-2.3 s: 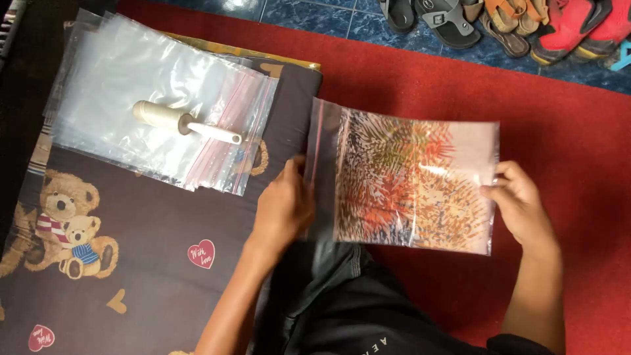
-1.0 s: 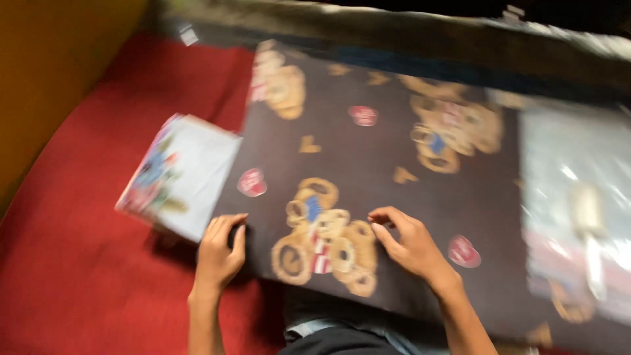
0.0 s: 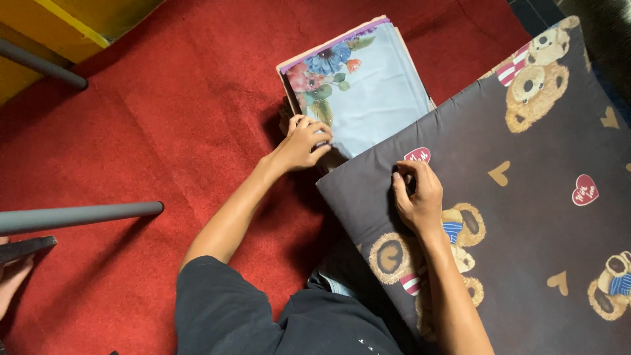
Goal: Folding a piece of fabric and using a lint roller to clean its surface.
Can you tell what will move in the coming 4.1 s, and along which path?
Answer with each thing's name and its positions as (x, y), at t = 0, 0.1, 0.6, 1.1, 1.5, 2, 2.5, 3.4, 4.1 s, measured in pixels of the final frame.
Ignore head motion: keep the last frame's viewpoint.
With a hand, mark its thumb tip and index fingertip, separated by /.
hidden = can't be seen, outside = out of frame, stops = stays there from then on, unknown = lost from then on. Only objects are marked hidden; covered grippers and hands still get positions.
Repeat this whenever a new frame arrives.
light blue floral fabric: (360, 91) (358, 91) (349, 88) (360, 96) (536, 243) outside outside (496, 335) (510, 349)
left hand: (328, 147)/(328, 144) (327, 139)/(326, 135) (326, 128)/(325, 125) (342, 115)/(340, 91) (457, 271)/(489, 210) outside outside (504, 254)/(534, 243) (533, 285)/(540, 289)
right hand: (395, 172)/(399, 163) (395, 173)/(397, 164) (360, 153)/(372, 134) (391, 128)/(381, 99) (574, 235)/(605, 236) outside outside (581, 354)/outside outside

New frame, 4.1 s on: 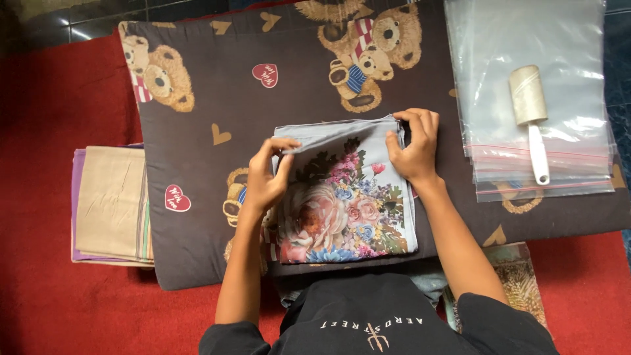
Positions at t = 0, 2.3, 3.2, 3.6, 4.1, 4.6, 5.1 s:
light blue floral fabric: (345, 192) hidden (339, 102) (330, 96) (331, 94) (348, 104) (348, 104)
white lint roller: (531, 118) (531, 118) (531, 118) (531, 118) (531, 118) (547, 105) (433, 104)
left hand: (292, 153)/(294, 151) outside (294, 205)/(294, 207) (308, 173)/(302, 157) (324, 160)/(309, 125) (290, 118)/(299, 106) (284, 111)/(294, 102)

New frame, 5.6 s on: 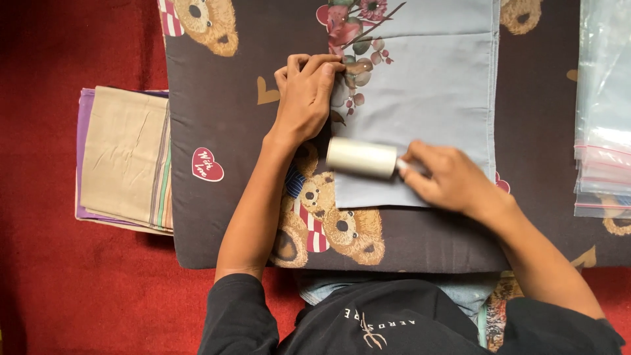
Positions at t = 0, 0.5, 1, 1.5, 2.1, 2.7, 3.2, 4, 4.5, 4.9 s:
white lint roller: (385, 163) (401, 176) (431, 205) (509, 181) (499, 183) (482, 179) (500, 137) (455, 122) (533, 56) (485, 56)
left hand: (330, 69)/(344, 72) (347, 90)/(342, 69) (363, 108)/(360, 66) (383, 125)/(374, 81) stops
right hand: (407, 171)/(410, 165) (422, 191)/(424, 185) (437, 234)/(435, 221) (480, 213)/(486, 207) (481, 218)/(486, 212) (473, 210)/(477, 202) (488, 174)/(496, 165) (461, 152)/(468, 142) (525, 95)/(532, 88) (487, 90)/(493, 82)

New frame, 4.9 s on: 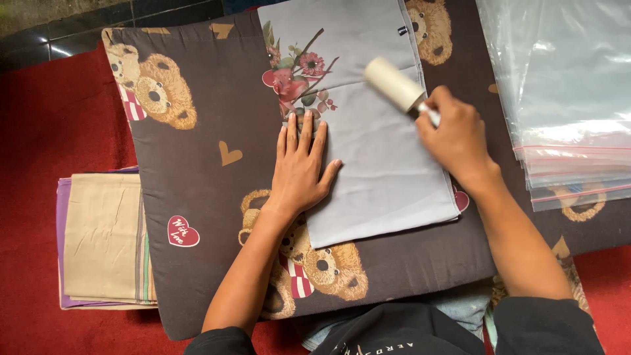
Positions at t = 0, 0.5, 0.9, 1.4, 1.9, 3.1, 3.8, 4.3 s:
white lint roller: (407, 96) (396, 103) (433, 65) (396, 71) (374, 76) (320, 83) (312, 97) (337, 231)
left hand: (340, 161)/(325, 122) (340, 161)/(326, 121) (339, 162)/(324, 123) (339, 162)/(324, 123) (340, 163)/(326, 123) (340, 159)/(322, 121) (312, 144)/(302, 112) (294, 140)/(303, 130)
right hand: (425, 116)/(429, 108) (418, 121)/(421, 112) (442, 92)/(445, 84) (413, 89)/(414, 85) (395, 94)/(399, 87) (347, 88)/(347, 80) (339, 100)/(335, 91) (365, 230)/(355, 223)

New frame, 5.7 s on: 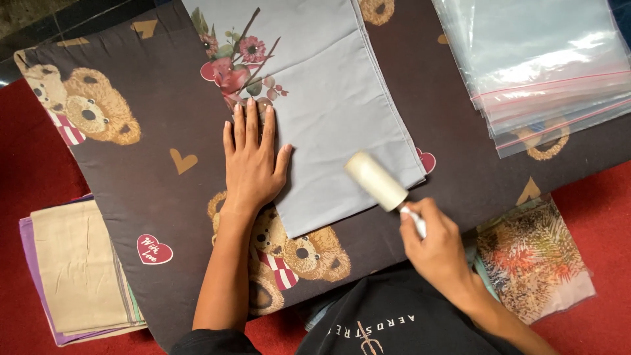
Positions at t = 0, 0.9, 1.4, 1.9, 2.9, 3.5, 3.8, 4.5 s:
white lint roller: (390, 196) (431, 150) (363, 154) (388, 104) (348, 88) (353, 66) (377, 35) (364, 17)
right hand: (405, 217)/(407, 213) (438, 175)/(443, 172) (382, 172)/(387, 165) (401, 132)/(407, 125) (365, 108)/(371, 100) (375, 87)/(380, 77) (394, 55)/(400, 50) (379, 39)/(386, 34)

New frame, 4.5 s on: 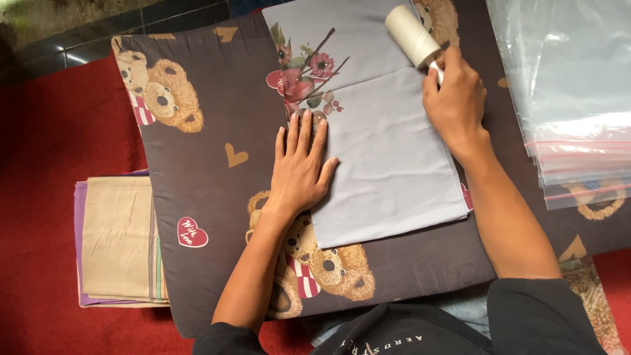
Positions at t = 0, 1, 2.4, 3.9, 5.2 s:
white lint roller: (422, 52) (336, 133) (390, 237) (360, 230) (432, 192)
left hand: (336, 158)/(320, 119) (280, 139)/(281, 115) (334, 158)/(322, 118) (320, 143)/(318, 119) (331, 190)/(328, 192)
right hand: (433, 73)/(440, 69) (356, 137)/(361, 128) (409, 262)/(412, 251) (382, 244)/(381, 239) (444, 212)/(449, 205)

